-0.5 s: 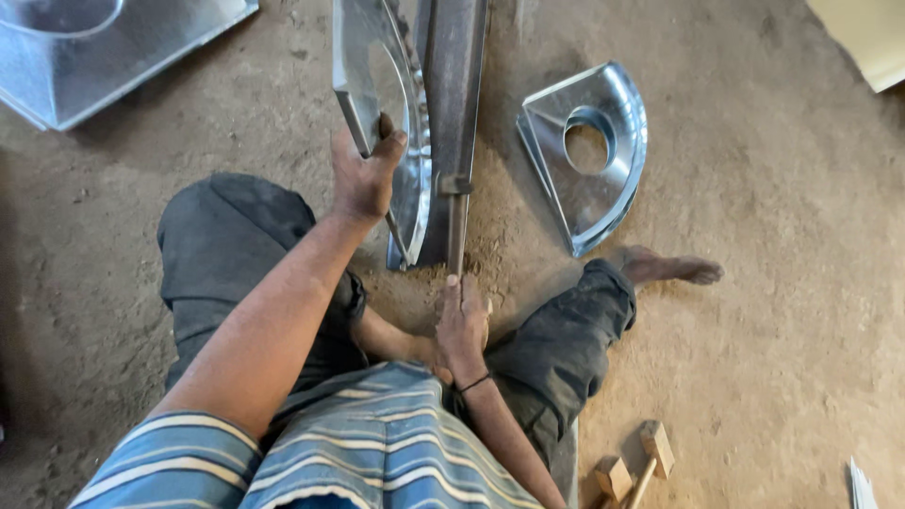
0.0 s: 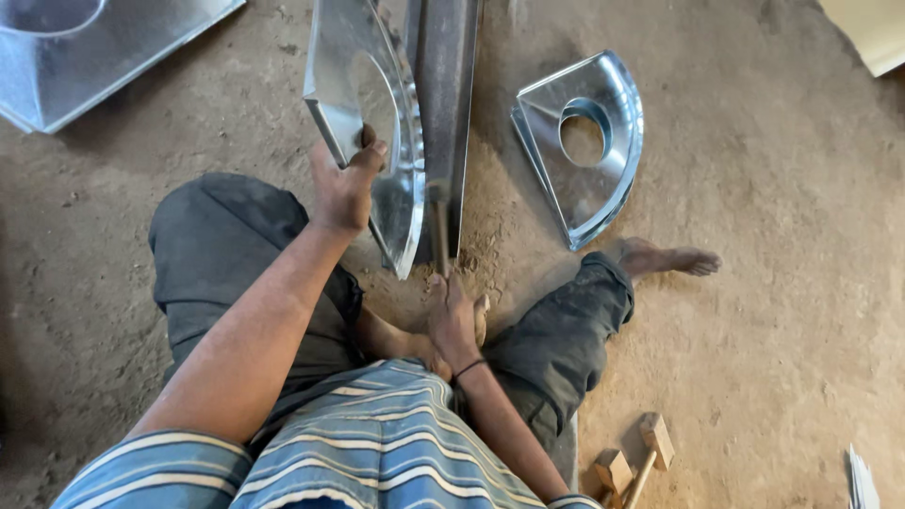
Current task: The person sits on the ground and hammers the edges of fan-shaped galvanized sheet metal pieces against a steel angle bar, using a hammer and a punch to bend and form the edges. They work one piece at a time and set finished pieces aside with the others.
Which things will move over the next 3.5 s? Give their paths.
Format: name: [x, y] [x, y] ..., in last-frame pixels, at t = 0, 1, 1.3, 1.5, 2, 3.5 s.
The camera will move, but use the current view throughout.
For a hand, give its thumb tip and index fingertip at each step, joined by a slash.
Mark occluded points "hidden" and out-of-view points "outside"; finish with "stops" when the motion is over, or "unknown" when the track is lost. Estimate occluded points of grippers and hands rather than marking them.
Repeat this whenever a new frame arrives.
fan-shaped galvanized sheet metal piece with round hole: [372, 124] [372, 143] [370, 157] [374, 151] [378, 171] [379, 204]
small metal-headed hammer: [440, 235] [457, 223] [456, 232] [453, 222] [453, 230] [453, 218]
left hand: [376, 147]/[373, 151] [371, 154]/[370, 155] [372, 153]/[373, 163] [373, 152]/[375, 158] [378, 144]/[377, 158] [395, 144]/[383, 168]
right hand: [435, 276]/[437, 275] [447, 270]/[442, 274] stops

